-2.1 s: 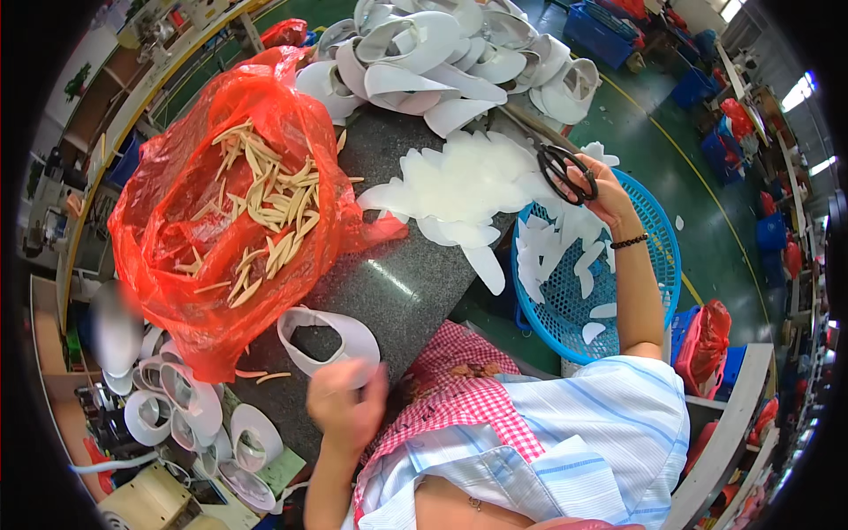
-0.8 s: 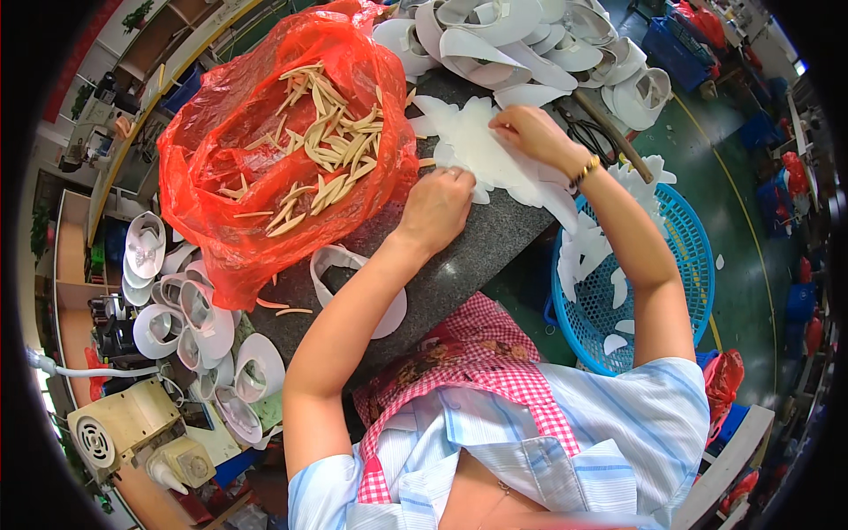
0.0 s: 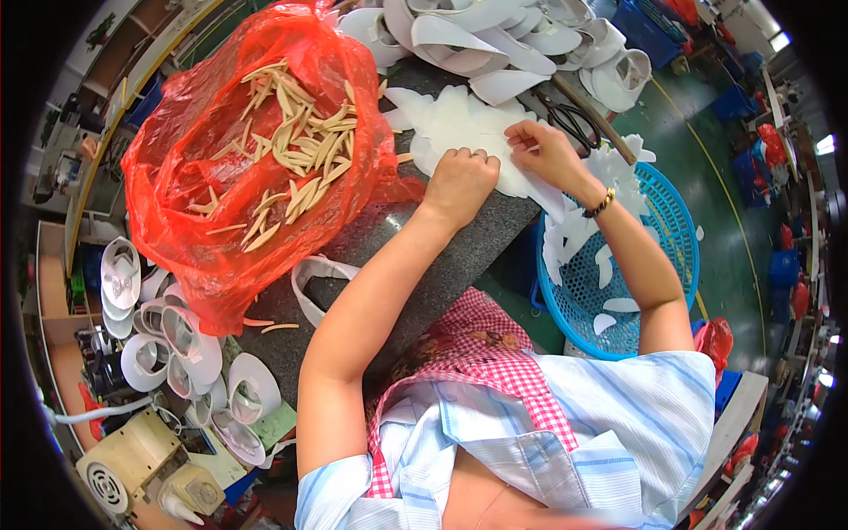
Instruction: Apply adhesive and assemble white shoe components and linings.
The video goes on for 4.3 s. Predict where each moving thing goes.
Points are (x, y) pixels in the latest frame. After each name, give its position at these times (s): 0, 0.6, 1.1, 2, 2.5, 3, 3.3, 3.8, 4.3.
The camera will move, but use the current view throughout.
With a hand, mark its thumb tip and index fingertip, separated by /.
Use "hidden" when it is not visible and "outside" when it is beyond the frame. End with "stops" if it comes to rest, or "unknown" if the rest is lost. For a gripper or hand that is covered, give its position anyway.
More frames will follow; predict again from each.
white shoe upper: (322, 285) (322, 285) (322, 285) (328, 312) (329, 326) (328, 331) (328, 331) (334, 307) (338, 361)
white crescent toe stiffener: (546, 195) (509, 263) (362, 343) (353, 322) (335, 321) (340, 335) (368, 354) (361, 329) hidden
left hand: (481, 176)/(481, 171) (458, 188)/(463, 177) (341, 344)/(325, 327) (343, 336)/(324, 311) (332, 337)/(313, 311) (334, 344)/(311, 318) (356, 351)/(338, 323) (353, 319)/(326, 308) (326, 360)/(310, 320)
right hand: (515, 156)/(510, 137) (518, 250)/(529, 248) (372, 289)/(377, 280) (386, 313)/(378, 307) (389, 322)/(383, 316) (440, 335)/(451, 332) (395, 316)/(401, 309) (384, 294)/(391, 283) (385, 359)/(380, 352)

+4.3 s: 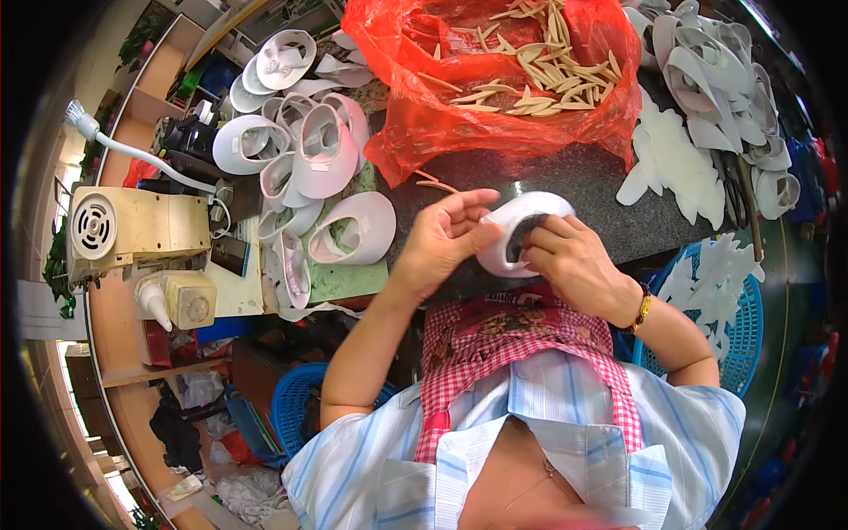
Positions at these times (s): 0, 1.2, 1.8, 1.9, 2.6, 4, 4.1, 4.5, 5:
white shoe upper: (522, 232) (575, 240) (541, 215) (542, 216) (527, 250) (549, 183) (548, 186) (523, 184) (525, 193)
long white heel stiffener: (633, 184) (633, 184) (633, 184) (633, 184) (629, 174) (619, 189) (616, 178) (576, 165) (574, 169)
left hand: (492, 232)/(490, 193) (528, 287)/(534, 235) (554, 243)/(533, 214) (552, 231)/(529, 199) (597, 172)/(611, 168) (556, 204)/(564, 177) (558, 204)/(568, 175) (561, 229)/(579, 179) (566, 247)/(580, 191)
right hand: (533, 271)/(534, 261) (594, 268)/(601, 264) (652, 184)/(655, 176) (652, 184)/(656, 178) (660, 196)/(643, 153) (627, 213)/(615, 196) (611, 207)/(604, 186) (576, 193)/(575, 167) (569, 203)/(574, 178)

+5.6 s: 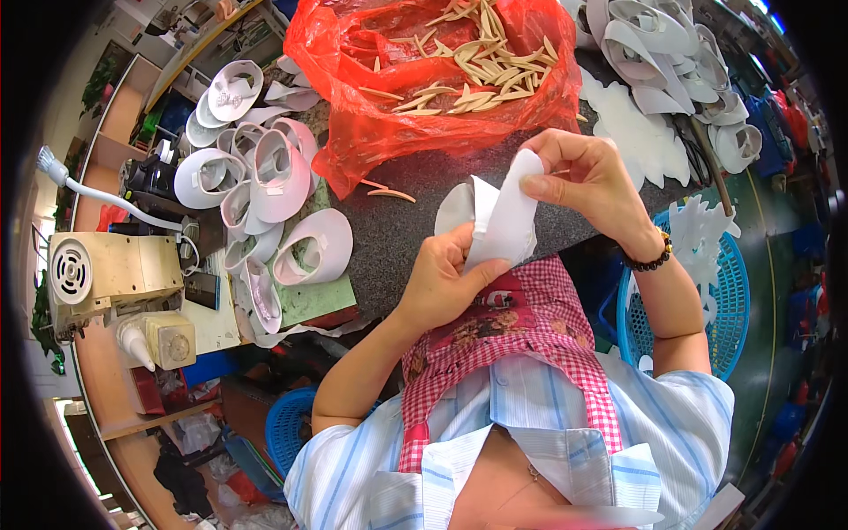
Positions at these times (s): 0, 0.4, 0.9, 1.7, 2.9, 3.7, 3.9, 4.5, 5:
white shoe upper: (480, 219) (484, 243) (500, 267) (517, 286) (517, 281) (480, 252) (440, 212) (431, 198) (439, 199)
long white heel stiffener: (507, 216) (516, 252) (511, 300) (519, 310) (521, 301) hidden hidden hidden hidden
left hand: (506, 264)/(509, 230) (509, 301)/(520, 269) (481, 322)/(491, 305) (504, 327)/(513, 312) (515, 311)/(514, 298) (415, 270)/(408, 265) (376, 209)/(356, 187) (396, 186)/(378, 138) (393, 200)/(408, 191)
right hand: (526, 185)/(540, 181) (524, 228)/(538, 222) (528, 309)/(522, 282) (529, 307)/(541, 295) (548, 296)/(542, 279) (539, 245)/(498, 233) (495, 215)/(469, 237) (450, 195)/(432, 161) (482, 236)/(499, 184)

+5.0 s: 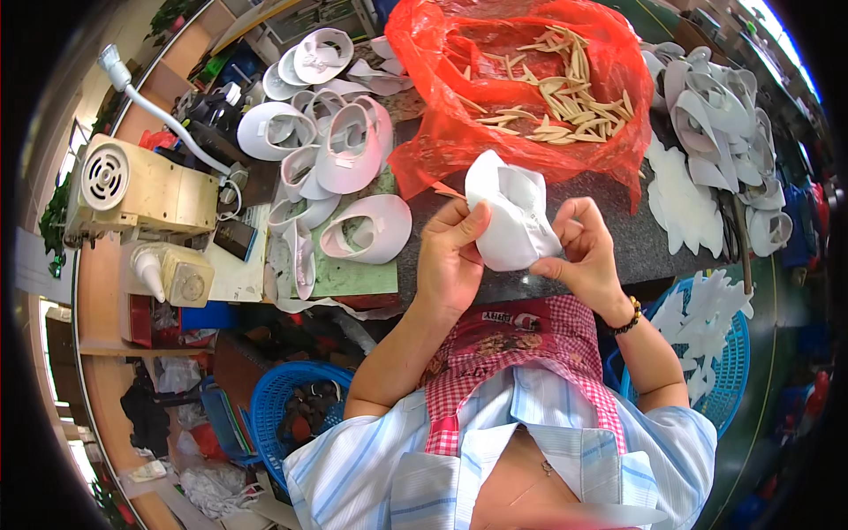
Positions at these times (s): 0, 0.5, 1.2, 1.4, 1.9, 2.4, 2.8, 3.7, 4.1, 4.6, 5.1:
white shoe upper: (510, 215) (538, 224) (473, 274) (469, 268) (467, 248) (472, 244) (498, 245) (488, 233) stops
red plastic bag of beige strips: (519, 90) (519, 90) (519, 90) (519, 90) (519, 90) (519, 90) (519, 90) (511, 61) (518, 87) (508, 90) (504, 91)
beige tapered strip: hidden hidden hidden hidden hidden (502, 187) (500, 271) hidden hidden hidden hidden
left hand: (475, 204)/(488, 199) (482, 263)/(490, 243) (452, 314)/(454, 305) (448, 316)/(456, 303) (444, 300)/(459, 287) (470, 299)/(481, 280) (482, 305)/(485, 288) (497, 192)/(479, 145) (476, 88)/(484, 75) (437, 77)/(440, 59) (444, 105)/(428, 109)
right hand: (540, 257)/(566, 215) (538, 294)/(533, 275) (510, 319)/(504, 301) (514, 324)/(516, 313) (465, 206)/(471, 193) (501, 184)/(500, 177) (514, 263)/(509, 257) (506, 76)/(505, 75) (499, 76)/(498, 75) (519, 66)/(525, 63) (530, 64)/(528, 65)

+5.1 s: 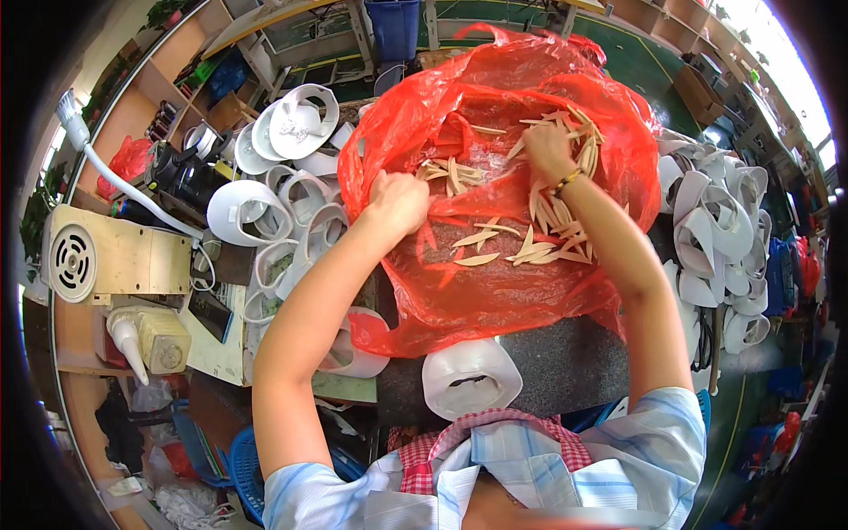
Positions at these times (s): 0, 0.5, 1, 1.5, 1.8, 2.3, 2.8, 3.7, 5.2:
left hand: (432, 197)/(414, 199) (428, 192)/(431, 185) (435, 210)/(435, 199) (418, 200)/(420, 191) (415, 206)/(412, 197) (406, 247)/(406, 242) (407, 264)/(412, 248) (412, 265)/(408, 261) (406, 197)/(400, 179)
right hand: (532, 146)/(530, 145) (485, 176)/(484, 173) (469, 166)/(468, 159) (494, 234)/(506, 219) (492, 297)/(505, 270) (436, 229)/(440, 222) (441, 217)/(439, 204) (502, 265)/(504, 257) (423, 180)/(424, 180)

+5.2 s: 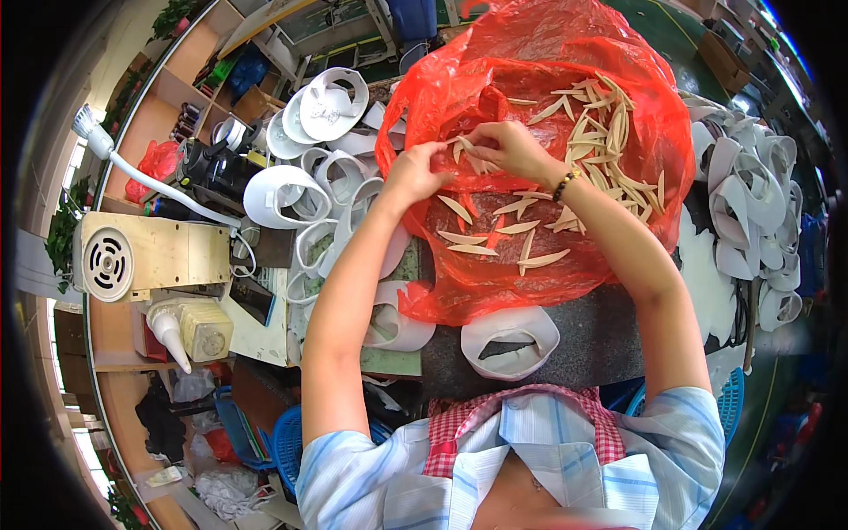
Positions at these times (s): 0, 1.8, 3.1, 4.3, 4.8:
red plastic bag of beige strips: (535, 162) (535, 162) (555, 153) stops
left hand: (451, 168)/(444, 151) (492, 156)/(497, 152) (566, 160)/(559, 144) (573, 121)/(560, 120) (569, 123)/(550, 99)
right hand: (467, 151)/(468, 151) (558, 168)/(549, 155) (670, 144)/(679, 139) (605, 170)/(608, 163) (617, 215)/(621, 222)

